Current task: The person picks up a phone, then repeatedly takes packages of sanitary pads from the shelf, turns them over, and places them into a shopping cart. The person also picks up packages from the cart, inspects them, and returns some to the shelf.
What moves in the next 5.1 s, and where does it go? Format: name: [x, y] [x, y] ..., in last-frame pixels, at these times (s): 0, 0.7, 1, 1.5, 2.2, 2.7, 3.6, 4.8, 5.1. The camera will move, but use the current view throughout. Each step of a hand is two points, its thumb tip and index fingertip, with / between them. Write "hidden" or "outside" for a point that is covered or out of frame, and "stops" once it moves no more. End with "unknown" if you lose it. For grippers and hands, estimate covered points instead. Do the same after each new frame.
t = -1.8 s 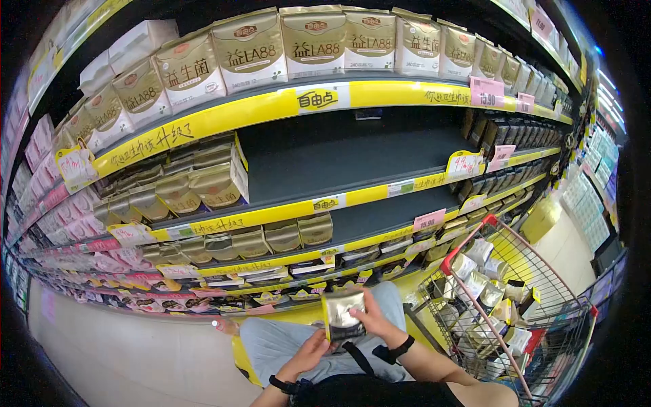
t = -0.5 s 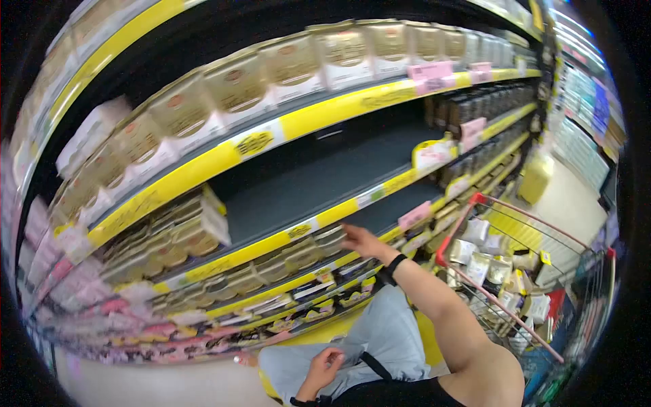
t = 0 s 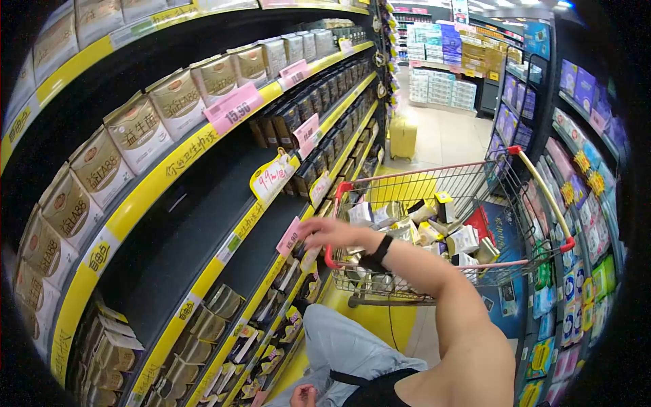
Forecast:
gold pad pack with yellow side: hidden [394, 235] [369, 200] [249, 300] [138, 313] [131, 325] stops
left hand: [313, 389]/[312, 388] [310, 383]/[301, 377] [304, 389]/[298, 385] [294, 397]/[289, 394] [290, 404]/[287, 401] [299, 402]/[294, 398] [319, 375]/[318, 375] [325, 385]/[320, 382] [320, 391]/[316, 388]
right hand: [308, 240]/[300, 234] [400, 244]/[410, 238] [374, 203]/[372, 192] [258, 294]/[246, 274] [144, 311]/[129, 289] [141, 324]/[123, 303] [395, 165]/[394, 170] [357, 273]/[369, 244] [356, 276]/[361, 264]

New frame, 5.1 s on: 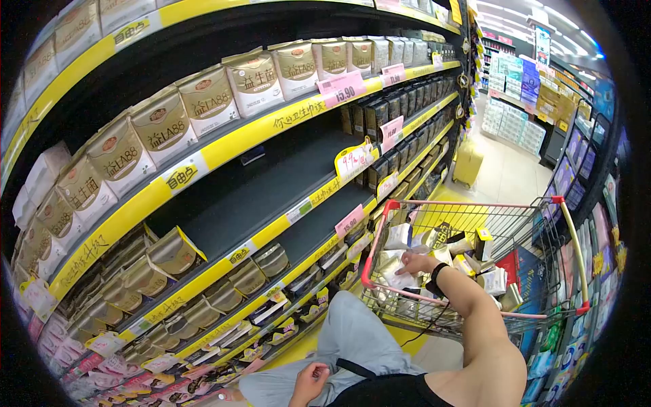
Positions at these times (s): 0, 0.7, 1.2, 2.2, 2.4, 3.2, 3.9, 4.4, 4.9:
gold and purple pad pack: hidden [435, 209] [438, 207] [421, 216] [424, 218] [374, 210] [218, 205] [183, 223] [168, 229]
left hand: [328, 370]/[326, 367] [329, 371]/[326, 369] [333, 371]/[330, 368] [331, 371]/[327, 370] [332, 370]/[328, 370] [321, 373]/[318, 372] [298, 372]/[296, 371] [294, 374]/[291, 372] [291, 381]/[288, 375]
right hand: [397, 274]/[404, 266] [446, 207]/[427, 204] [462, 210]/[425, 206] [436, 212]/[410, 215] [442, 208]/[413, 212] [387, 206]/[357, 198] [224, 202]/[221, 189] [196, 226]/[186, 209] [186, 231]/[167, 216]

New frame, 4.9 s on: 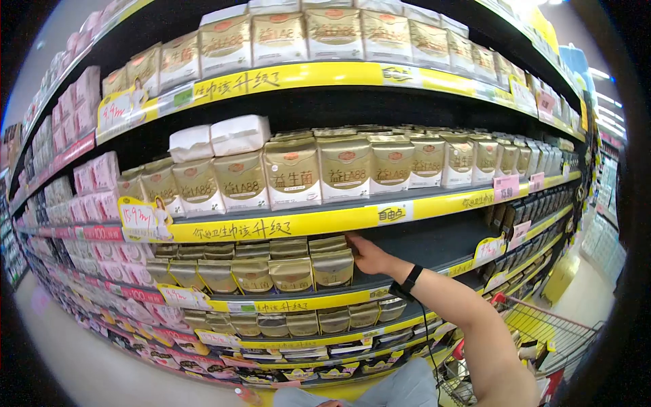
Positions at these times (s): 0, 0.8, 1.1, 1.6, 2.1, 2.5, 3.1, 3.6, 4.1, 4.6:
gold, white and navy pad pack: [493, 326] [493, 326] [493, 326] [495, 326] [510, 298] [355, 375] [349, 388] [363, 388] [365, 391] [395, 373]
left hand: outside/[342, 405] outside/[369, 406] outside/[384, 405] outside outside [355, 392]/[341, 371] [340, 384]/[336, 377] [357, 386]/[348, 378] [365, 392]/[350, 381] [357, 394]/[360, 391]
right hand: [347, 254]/[337, 233] [555, 267]/[552, 259] [527, 303]/[524, 304] [489, 334]/[493, 325] [525, 310]/[519, 300] [385, 369]/[367, 372] [366, 392]/[363, 391] [417, 351]/[409, 352] [419, 358]/[414, 354] [405, 377]/[400, 362]

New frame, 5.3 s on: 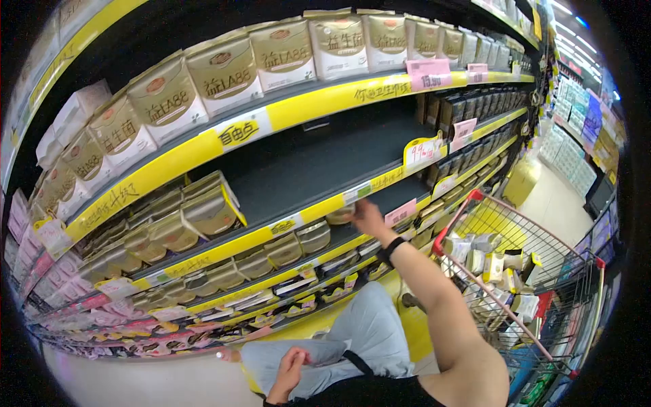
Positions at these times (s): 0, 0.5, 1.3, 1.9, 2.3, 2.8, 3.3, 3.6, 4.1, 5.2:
gold, white and navy pad pack: [341, 215] [324, 219] hidden hidden hidden hidden hidden hidden hidden hidden
gold, white and navy pad pack: [486, 242] [486, 242] [486, 242] [481, 243] [477, 244] [472, 245] [420, 244] [312, 334] [323, 334] [342, 241]
left hand: [303, 353]/[309, 353] [306, 353]/[307, 354] [318, 355]/[318, 355] [338, 356]/[336, 356] [351, 355]/[350, 352] [350, 352]/[349, 350] [330, 358]/[333, 358] [264, 349]/[303, 339] [307, 360]/[275, 341] [317, 360]/[306, 350]
right hand: [346, 213]/[351, 198] [321, 216]/[318, 205] [325, 223]/[319, 212] [484, 191]/[482, 192] [483, 240]/[491, 233] [478, 245]/[482, 240] [435, 247]/[437, 244] [307, 350]/[303, 347] [333, 337]/[326, 320] [338, 271]/[342, 223]

